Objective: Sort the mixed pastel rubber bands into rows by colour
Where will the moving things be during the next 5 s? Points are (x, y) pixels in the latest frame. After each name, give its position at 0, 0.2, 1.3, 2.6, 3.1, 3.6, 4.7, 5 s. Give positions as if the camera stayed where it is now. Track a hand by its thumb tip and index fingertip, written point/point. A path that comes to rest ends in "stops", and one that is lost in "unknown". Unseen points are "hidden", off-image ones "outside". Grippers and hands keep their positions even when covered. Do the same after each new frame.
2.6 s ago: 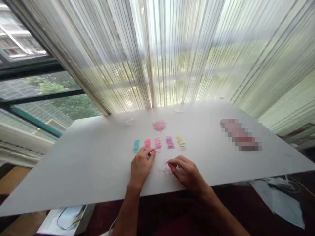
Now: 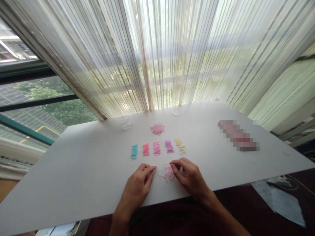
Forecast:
yellow rubber band: hidden hidden (166, 169) (182, 154) (183, 154) (183, 154) hidden hidden
left hand: (154, 171)/(158, 167) (157, 173)/(161, 173) (161, 172)/(164, 171) (164, 174)/(166, 173) (161, 176)/(165, 171) (161, 174)/(163, 174) (164, 176)/(165, 172) (168, 169)/(169, 163)
right hand: (173, 165)/(170, 168) (172, 165)/(170, 167) (169, 168)/(167, 170) (187, 157)/(184, 158) (190, 155)/(186, 156) (172, 177)/(170, 174) (184, 159)/(182, 160) (184, 159)/(181, 160)

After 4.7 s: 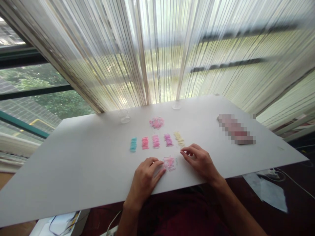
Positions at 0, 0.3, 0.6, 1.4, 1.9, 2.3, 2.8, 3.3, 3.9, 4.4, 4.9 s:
yellow rubber band: hidden hidden hidden hidden (166, 159) (165, 160) (167, 160) (166, 160) (166, 159) (167, 160) (183, 145)
left hand: (163, 168)/(164, 165) (167, 161)/(168, 156) (179, 167)/(181, 161) (163, 162)/(164, 153) (163, 163)/(166, 161) (163, 162)/(164, 160) (163, 163)/(166, 162) (163, 162)/(165, 162) (163, 163)/(165, 162) (163, 163)/(165, 162) (162, 163)/(163, 159)
right hand: (183, 152)/(181, 153) (182, 152)/(180, 153) (184, 149)/(182, 150) (173, 154)/(171, 156) (169, 161)/(167, 160) (167, 164)/(166, 163) (171, 160)/(169, 162) (171, 161)/(168, 162) (170, 161)/(168, 161) (171, 161)/(169, 163) (187, 145)/(185, 147)

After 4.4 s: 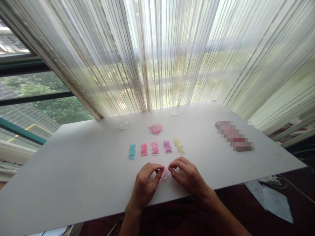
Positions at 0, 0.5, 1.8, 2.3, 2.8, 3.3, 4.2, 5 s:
yellow rubber band: (166, 167) (182, 152) (182, 154) (182, 154) (182, 154) hidden hidden hidden
coral pink rubber band: hidden hidden hidden hidden (163, 168) (162, 165) (143, 155) (145, 157)
left hand: (162, 171)/(164, 169) (161, 170)/(162, 167) (159, 176)/(161, 175) (161, 176)/(162, 178) (161, 172)/(162, 169) (157, 167)/(158, 167) (139, 154)/(140, 154) (144, 162)/(145, 160)
right hand: (170, 168)/(169, 171) (186, 152)/(185, 153) (182, 161)/(179, 162) (169, 172)/(166, 172) (171, 167)/(169, 168) (171, 166)/(168, 166) (171, 167)/(169, 169) (171, 167)/(169, 170)

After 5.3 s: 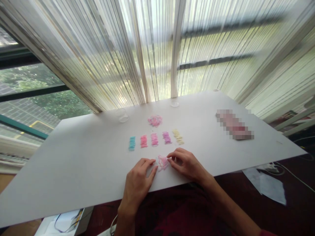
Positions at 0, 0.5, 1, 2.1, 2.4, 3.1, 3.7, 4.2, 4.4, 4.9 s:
purple rubber band: hidden hidden hidden hidden hidden (165, 159) (166, 158) (166, 153) (167, 145) (167, 145)
left hand: (155, 167)/(156, 162) (159, 168)/(161, 167) (159, 169)/(161, 168) (155, 162)/(156, 162) (156, 163)/(157, 162) (161, 164)/(161, 160) (162, 162)/(163, 160) (162, 155)/(162, 155) (163, 148)/(164, 148) (165, 146)/(165, 146)
right hand: (169, 159)/(167, 160) (167, 168)/(166, 166) (168, 164)/(168, 166) (168, 162)/(164, 163) (168, 160)/(165, 161) (169, 160)/(167, 161) (170, 159)/(168, 160) (175, 152)/(172, 150) (179, 148)/(176, 147) (176, 150)/(173, 150)

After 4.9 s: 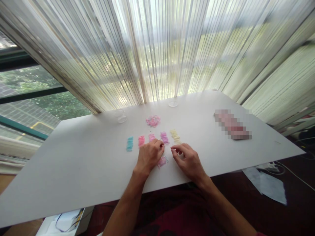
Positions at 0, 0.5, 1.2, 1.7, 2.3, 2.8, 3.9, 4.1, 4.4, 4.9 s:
left hand: (162, 146)/(163, 146) (153, 157)/(154, 157) (153, 167)/(156, 163) (154, 164)/(156, 164) (155, 163)/(156, 163) (156, 164)/(157, 161) (157, 164)/(159, 162) (158, 164)/(160, 163) stops
right hand: (173, 150)/(170, 150) (170, 152)/(166, 147) (168, 158)/(164, 159) (165, 162)/(164, 162) (165, 161)/(163, 160) (165, 160)/(164, 161) stops

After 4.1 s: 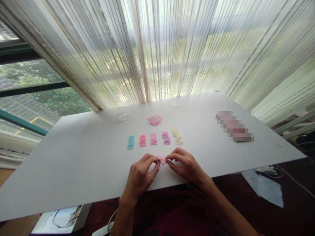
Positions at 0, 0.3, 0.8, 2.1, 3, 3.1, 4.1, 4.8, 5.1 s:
coral pink rubber band: hidden (164, 158) (164, 159) (164, 158) (162, 157) (162, 157) (141, 148) stops
left hand: (160, 162)/(161, 161) (161, 163)/(163, 161) (162, 163)/(164, 162) (158, 162)/(160, 162) (158, 161)/(160, 160) (157, 160)/(158, 160) (137, 151)/(138, 148) (141, 150)/(143, 147) (149, 159)/(151, 155)

